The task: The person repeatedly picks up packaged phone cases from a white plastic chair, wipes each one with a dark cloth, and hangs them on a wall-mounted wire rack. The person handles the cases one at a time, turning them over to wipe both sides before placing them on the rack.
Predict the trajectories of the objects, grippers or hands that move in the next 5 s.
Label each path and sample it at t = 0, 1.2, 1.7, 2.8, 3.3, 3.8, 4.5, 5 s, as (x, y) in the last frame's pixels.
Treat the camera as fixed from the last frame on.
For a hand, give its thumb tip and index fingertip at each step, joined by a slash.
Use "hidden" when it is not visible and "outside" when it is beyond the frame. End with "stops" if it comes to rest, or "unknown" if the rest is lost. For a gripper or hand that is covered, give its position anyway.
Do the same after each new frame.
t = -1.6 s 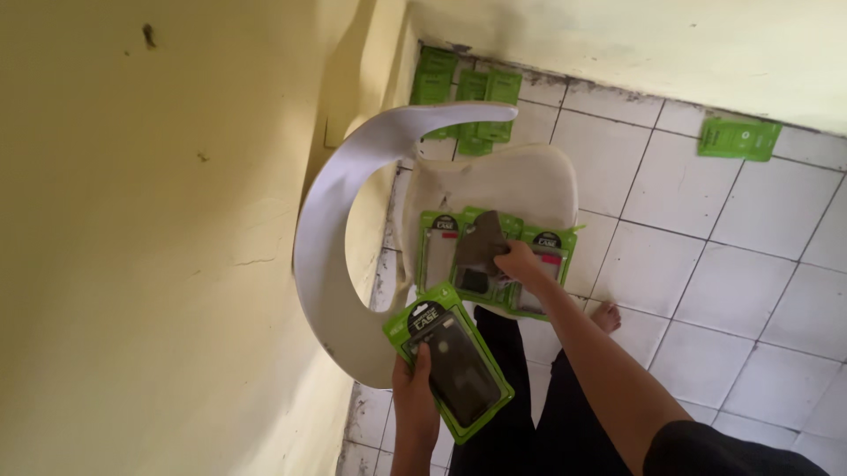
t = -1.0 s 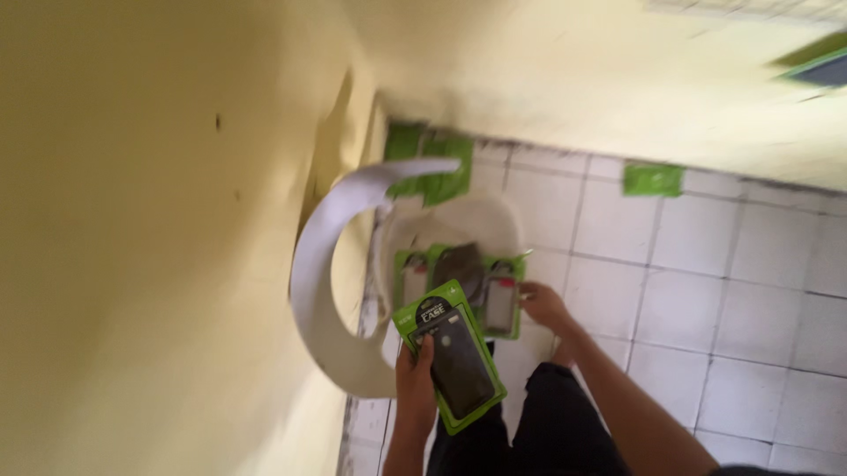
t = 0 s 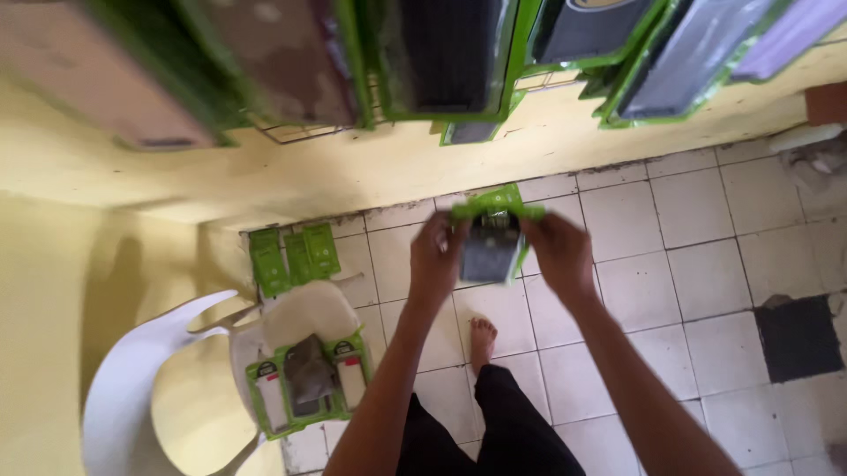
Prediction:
dark cloth: (307, 368) (307, 368) (307, 368) (295, 363) (355, 349) (375, 373) outside outside
black phone case in green package: (492, 242) hidden hidden hidden hidden hidden (475, 120) (475, 120)
black phone case in green package: (308, 397) (308, 397) (308, 397) (308, 397) (299, 378) (314, 374) outside (197, 440)
left hand: (467, 222)/(464, 221) (434, 141)/(429, 143) (432, 175)/(407, 161) (310, 384)/(302, 377) (306, 391)/(274, 391) (314, 382)/(300, 371) outside/(267, 449) (135, 459)/(196, 422)
right hand: (526, 224)/(531, 230) (485, 107)/(490, 103) (486, 150)/(498, 139) (333, 381)/(333, 380) (363, 342)/(364, 337) (384, 363)/(388, 356) outside/(161, 462) outside

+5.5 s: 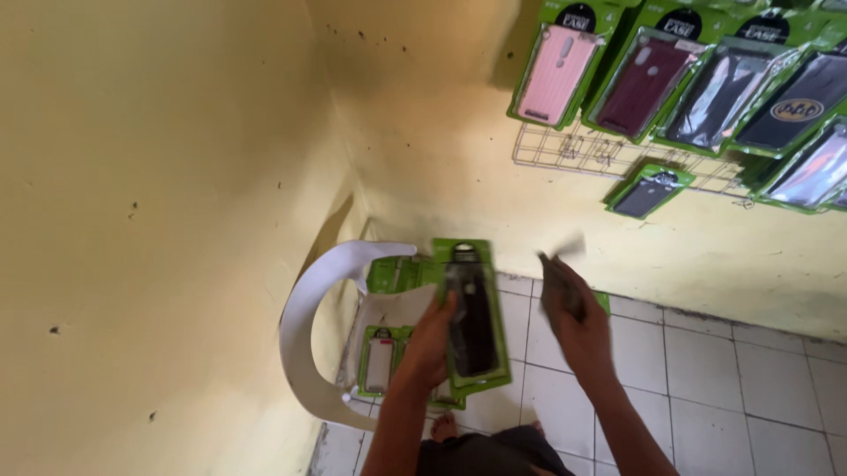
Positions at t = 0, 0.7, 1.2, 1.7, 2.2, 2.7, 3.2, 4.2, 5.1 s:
dark cloth: (561, 280) (450, 307) (535, 296) (484, 261) (409, 326) (424, 337) (428, 348) stops
black phone case in green package: (471, 315) (447, 292) (471, 287) (447, 307) (412, 385) (425, 393) (515, 334) (637, 220) (627, 209)
left hand: (451, 295)/(464, 280) (411, 276)/(446, 271) (440, 288)/(423, 273) (419, 301)/(421, 281) (381, 377)/(384, 370) (398, 388)/(402, 385) (504, 316)/(504, 309) (626, 197)/(622, 197) (605, 225)/(597, 202)
right hand: (557, 305)/(555, 270) (454, 372)/(434, 324) (510, 309)/(508, 294) (473, 315)/(468, 277) (422, 322)/(415, 313) (434, 369)/(428, 347) (538, 324)/(540, 310) (673, 197)/(671, 198) (658, 208)/(664, 207)

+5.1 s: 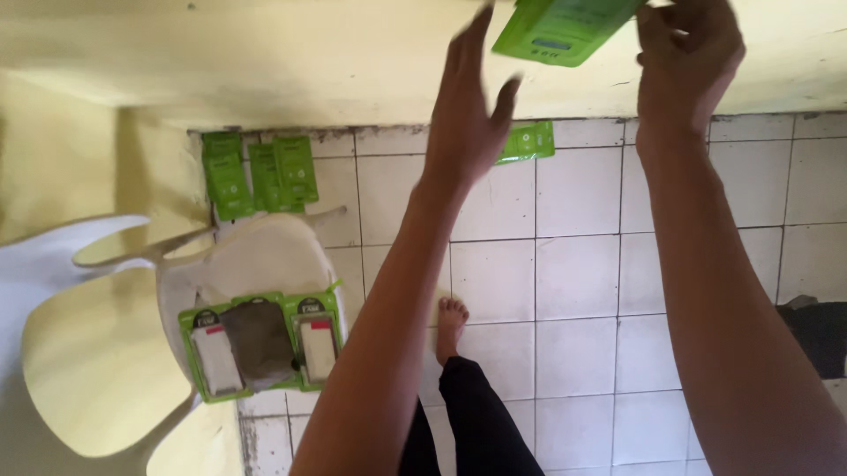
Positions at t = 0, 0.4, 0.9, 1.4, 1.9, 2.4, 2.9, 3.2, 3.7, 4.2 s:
dark cloth: (259, 342) (259, 342) (259, 342) (259, 342) (259, 342) (259, 342) (248, 342) (275, 351) (358, 365) outside
black phone case in green package: (566, 21) (565, 13) (723, 121) (634, 55) (584, 34) stops
clear phone case with red label in green package: (214, 354) (214, 354) (214, 354) (214, 354) (214, 354) (214, 354) (214, 354) (214, 354) (249, 338) (181, 463)
left hand: (509, 87)/(484, 26) (539, 33)/(527, 16) (636, 225)/(644, 190) (590, 43)/outside (516, 87)/outside (292, 344)/(260, 330) (266, 369)/(251, 363) (255, 375)/(255, 364) (248, 345)/(216, 341) outside/(192, 444)
right hand: (643, 11)/(659, 6) (628, 17)/(644, 3) (688, 160)/(682, 144) (695, 26)/outside (609, 65)/outside (401, 331)/(401, 293) (299, 413)/(277, 374) (292, 360)/(294, 333) (372, 374)/(376, 355) outside

